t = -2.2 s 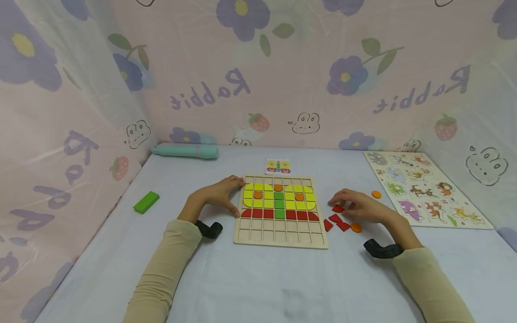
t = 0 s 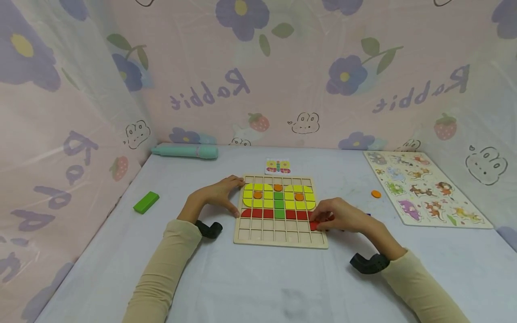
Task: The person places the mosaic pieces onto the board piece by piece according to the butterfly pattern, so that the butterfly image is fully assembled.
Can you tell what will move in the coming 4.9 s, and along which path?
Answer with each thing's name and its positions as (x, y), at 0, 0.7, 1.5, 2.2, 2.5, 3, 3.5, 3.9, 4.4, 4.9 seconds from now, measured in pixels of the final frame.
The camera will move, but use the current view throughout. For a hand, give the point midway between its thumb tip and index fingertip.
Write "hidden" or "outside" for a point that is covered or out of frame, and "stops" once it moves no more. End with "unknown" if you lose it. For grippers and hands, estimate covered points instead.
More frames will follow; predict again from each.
orange round mosaic piece: hidden (355, 226) (307, 224) (303, 226) stops
red quarter-circle mosaic piece: (335, 219) (335, 219) (335, 219) (335, 219) (335, 219) (335, 219) (333, 217) (314, 216) (294, 222) (292, 223)
right hand: (316, 227) (358, 228) (310, 226) (305, 228) (305, 227) (341, 215) (337, 219) (318, 219) (296, 227) (294, 227)

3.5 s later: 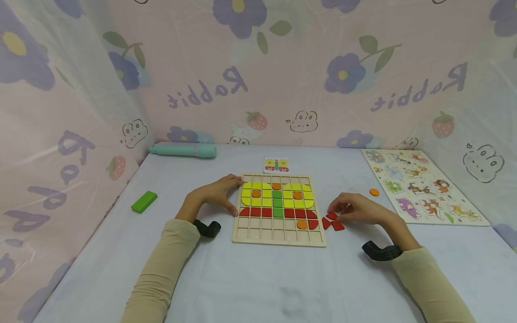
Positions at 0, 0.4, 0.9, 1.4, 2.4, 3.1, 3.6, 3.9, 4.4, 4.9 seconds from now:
red quarter-circle mosaic piece: (331, 215) (313, 214) (292, 221) stops
blue semicircle mosaic piece: (363, 213) (363, 213) (363, 213) (363, 213) hidden (361, 213) (305, 214) (279, 221) stops
right hand: (336, 217) (317, 218) (294, 226) (292, 226) (343, 211) (366, 215) (308, 216) (282, 225) (278, 224) (294, 215)

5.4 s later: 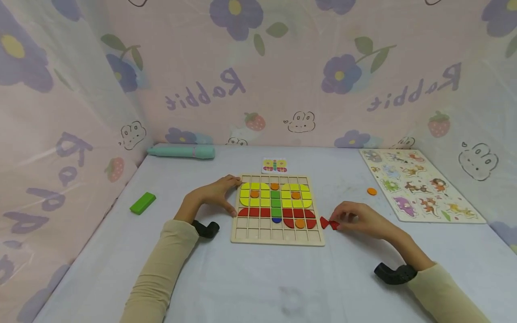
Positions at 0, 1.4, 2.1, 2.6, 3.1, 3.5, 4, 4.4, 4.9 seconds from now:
red quarter-circle mosaic piece: (334, 224) (307, 220) (266, 223) stops
orange round mosaic piece: (372, 191) (372, 191) (372, 191) (372, 191) (372, 191) (369, 191) (367, 190) (325, 188) (257, 215)
right hand: (337, 225) (306, 222) (265, 226) (264, 225) (321, 193) (371, 186) (371, 191) (329, 190) (258, 216)

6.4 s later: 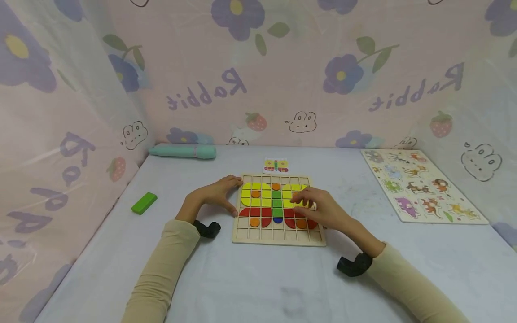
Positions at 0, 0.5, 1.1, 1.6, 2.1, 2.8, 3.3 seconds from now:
red quarter-circle mosaic piece: hidden (325, 221) (327, 218) (290, 218) (246, 222) stops
right hand: (296, 209) (326, 223) (330, 219) (290, 221) (245, 225) (242, 224) (242, 222)

